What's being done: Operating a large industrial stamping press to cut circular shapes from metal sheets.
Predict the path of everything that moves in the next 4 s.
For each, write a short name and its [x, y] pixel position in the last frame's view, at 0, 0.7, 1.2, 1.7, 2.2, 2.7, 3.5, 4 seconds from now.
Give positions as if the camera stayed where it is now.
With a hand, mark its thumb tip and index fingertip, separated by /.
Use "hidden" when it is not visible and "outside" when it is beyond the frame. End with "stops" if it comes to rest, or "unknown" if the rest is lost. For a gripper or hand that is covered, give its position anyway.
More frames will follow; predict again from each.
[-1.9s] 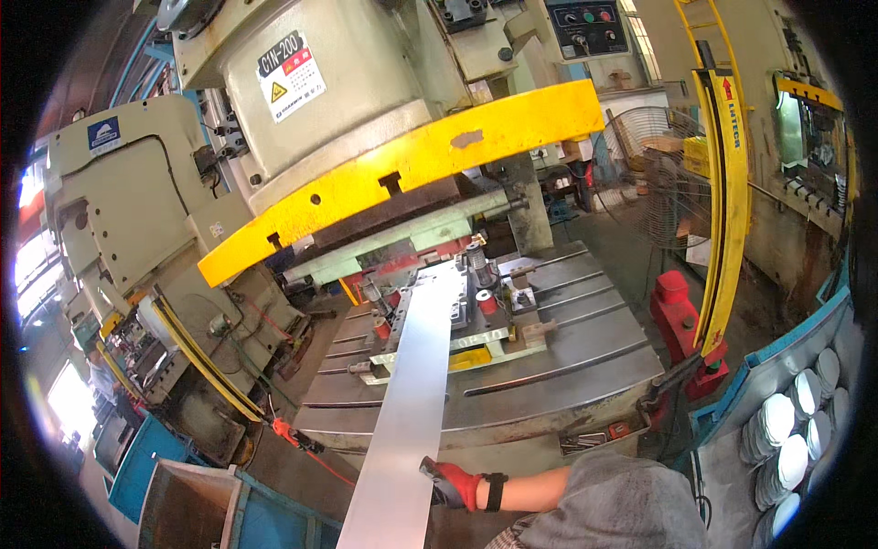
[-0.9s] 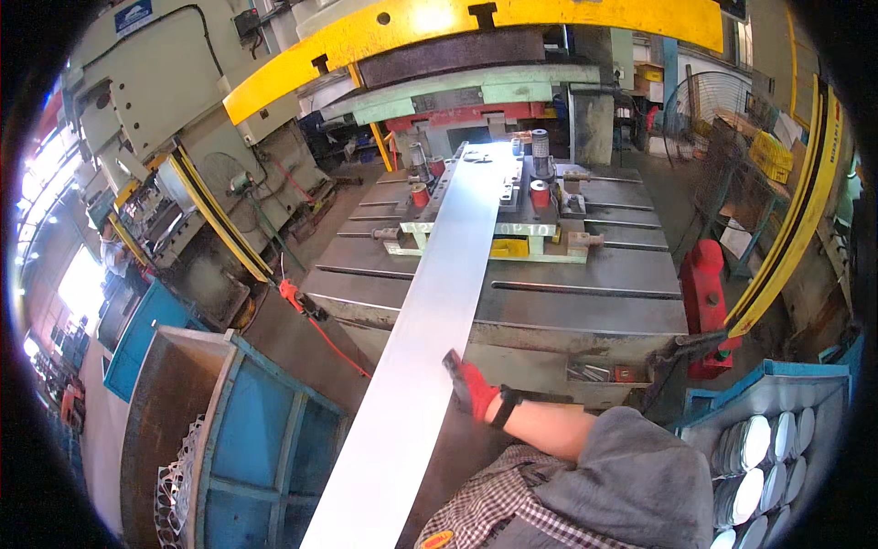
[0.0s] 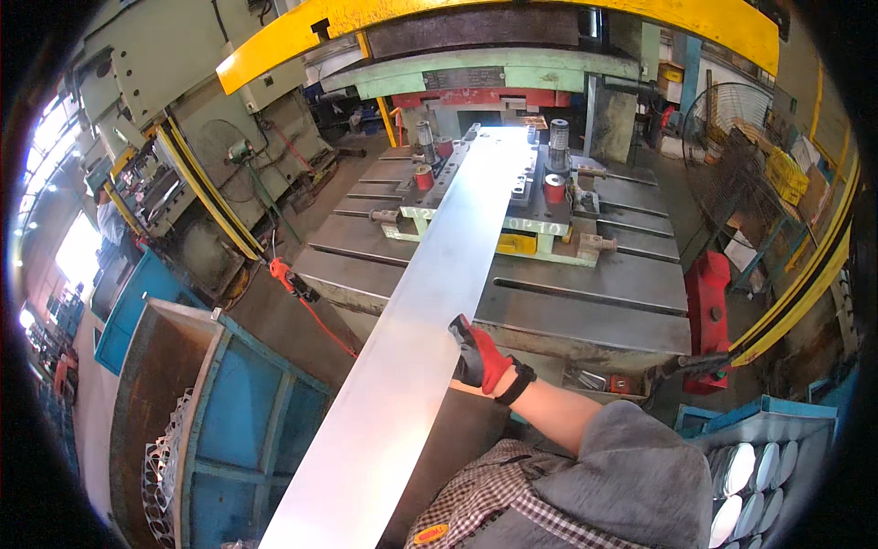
long silver metal strip: [420, 336] [419, 338] [430, 340] [427, 324] [432, 303] [435, 307] [453, 275] [457, 273]
left hand: outside outside outside [341, 539]/[315, 521] [313, 536]/[313, 518] [354, 535]/[335, 521] [337, 464]/[343, 445] [353, 469]/[368, 457]
right hand: [457, 320]/[433, 325] [457, 317]/[435, 323] [445, 362]/[432, 362] [468, 284]/[447, 293] [542, 327]/[542, 306] [554, 326]/[553, 306] stops

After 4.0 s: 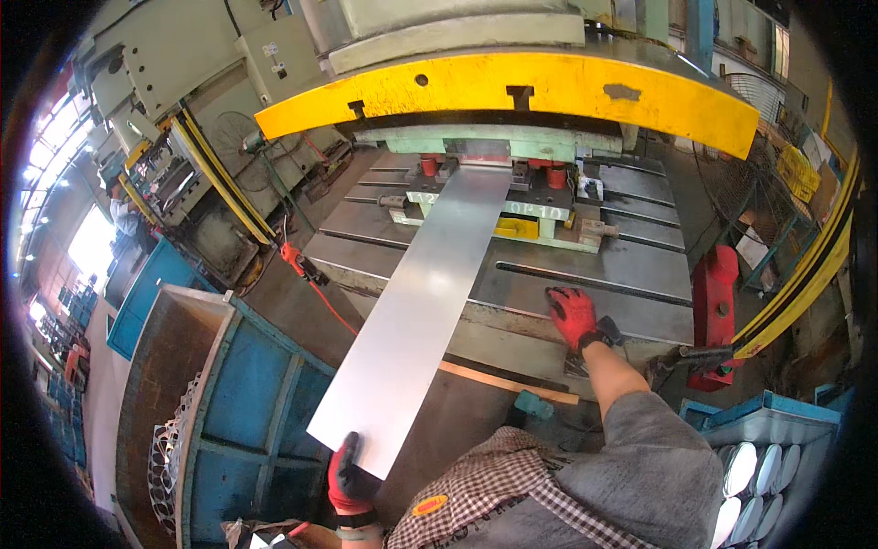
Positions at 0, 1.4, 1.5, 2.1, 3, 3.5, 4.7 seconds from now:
long silver metal strip: [451, 255] [459, 229] [463, 226] [473, 190] [472, 201] [486, 165] [491, 152]
left hand: [346, 444]/[362, 433] [384, 382]/[395, 384] [387, 380]/[399, 386] [412, 312]/[422, 312] [417, 323]/[430, 320] [455, 266]/[456, 259] [463, 225]/[475, 224]

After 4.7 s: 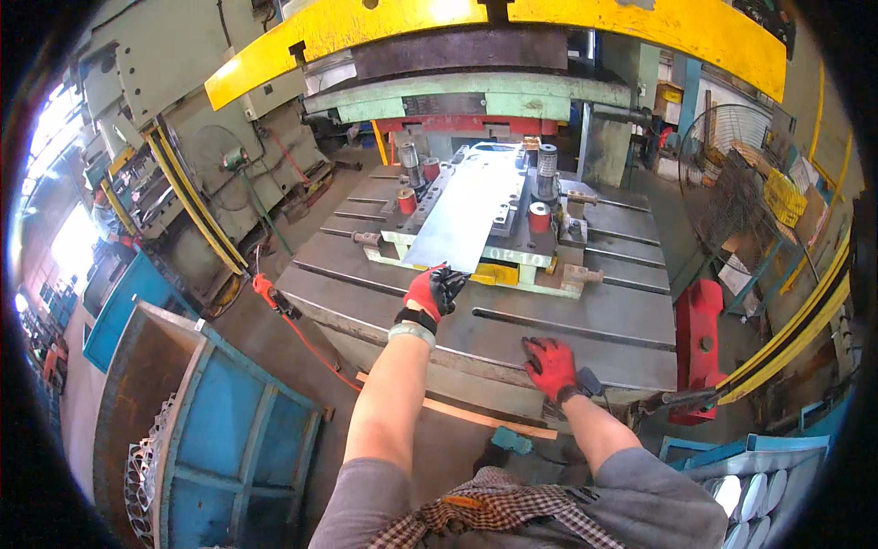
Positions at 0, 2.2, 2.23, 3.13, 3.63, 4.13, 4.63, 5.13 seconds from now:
long silver metal strip: [477, 189] [231, 537] [234, 530] [416, 363] [405, 358] [408, 353] [411, 343] [411, 342]
left hand: [445, 266]/[457, 265] [173, 548]/[173, 528] [175, 534]/[177, 514] [342, 473]/[336, 459] [333, 448]/[331, 442] [326, 446]/[330, 436] [339, 420]/[342, 409] [335, 418]/[340, 411]
right hand: [531, 367]/[532, 343] [286, 540]/[244, 519] [283, 534]/[247, 514] [507, 216]/[485, 225] [556, 343]/[561, 325] [556, 351]/[559, 332] stops

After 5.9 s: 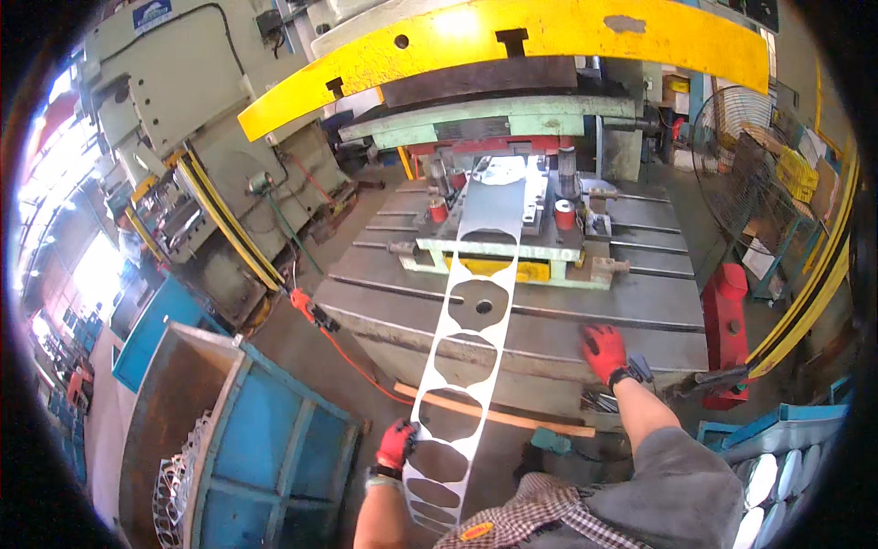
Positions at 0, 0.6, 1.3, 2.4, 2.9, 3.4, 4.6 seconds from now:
long silver metal strip: [471, 336] [451, 341] [449, 345] [269, 443] [115, 474] [153, 445] hidden
left hand: [413, 427]/[413, 423] [402, 369]/[411, 370] [403, 366]/[410, 359] [222, 470]/[225, 454] unknown
right hand: [584, 347]/[586, 329] [587, 346]/[588, 327] [585, 346]/[586, 328] [596, 327]/[596, 313] [560, 317]/[563, 302] [446, 398]/[442, 388] outside

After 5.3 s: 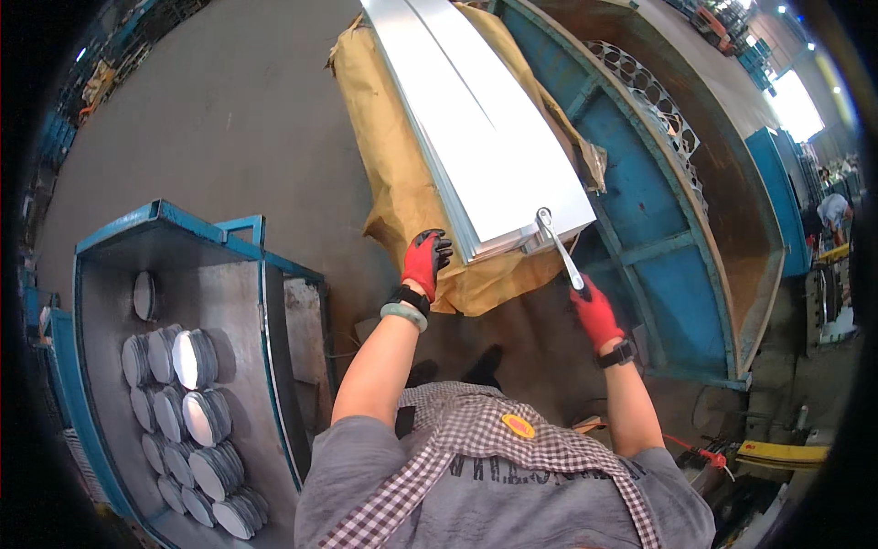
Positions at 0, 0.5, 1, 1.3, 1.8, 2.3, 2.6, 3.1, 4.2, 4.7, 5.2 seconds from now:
long silver metal strip: [453, 126] [452, 124] [463, 94] [486, 101] [515, 208] [568, 376] [592, 504] [589, 542] [590, 525] stops
red-handled metal sheet lifter: [565, 257] [512, 280] [545, 270] [532, 260] [527, 320] hidden hidden hidden hidden hidden hidden
left hand: [432, 233]/[442, 231] [435, 255]/[445, 252] [489, 148]/[501, 150] [538, 171]/[549, 180] [595, 451]/[599, 474] [482, 185]/[485, 167] [517, 259]/[519, 275] [545, 411]/[536, 418] [565, 411]/[571, 400] [570, 403]/[583, 389] [563, 365]/[586, 352]
right hand: [570, 295]/[574, 283] [532, 305]/[526, 302] [552, 313]/[552, 296] [520, 278]/[522, 269] [538, 471]/[553, 449] [574, 504]/[582, 489] outside outside outside outside outside/[575, 537]

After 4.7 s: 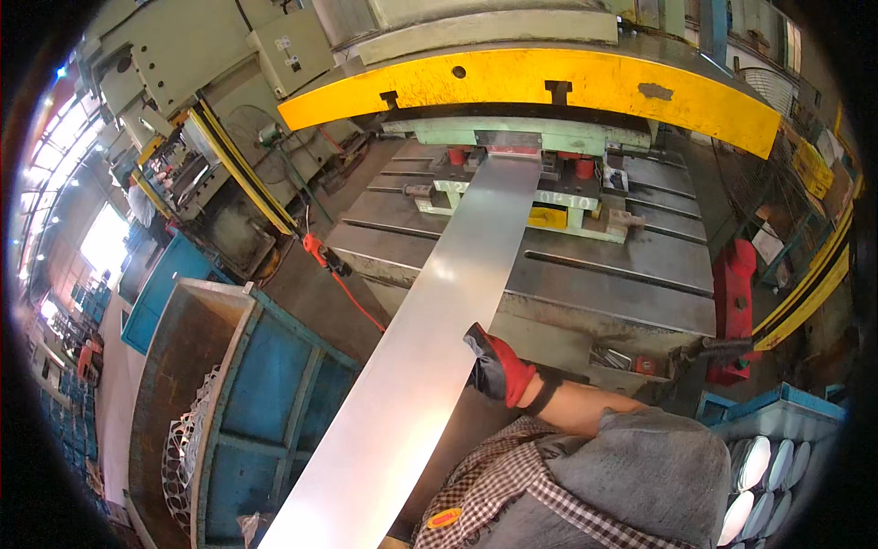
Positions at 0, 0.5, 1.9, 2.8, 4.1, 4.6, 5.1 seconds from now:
long silver metal strip: [428, 350] [440, 335] [438, 329] [450, 304] [470, 272] [485, 245] [479, 249]
left hand: [351, 525]/[341, 512] [340, 542]/[323, 530] outside/[315, 548] [357, 518]/[344, 503] [367, 447]/[384, 433] [383, 441]/[407, 432] [386, 422]/[400, 409]
right hand: [478, 326]/[446, 333] [465, 345]/[453, 344] [477, 326]/[457, 314] [493, 303]/[475, 309] [584, 290]/[591, 276] stops

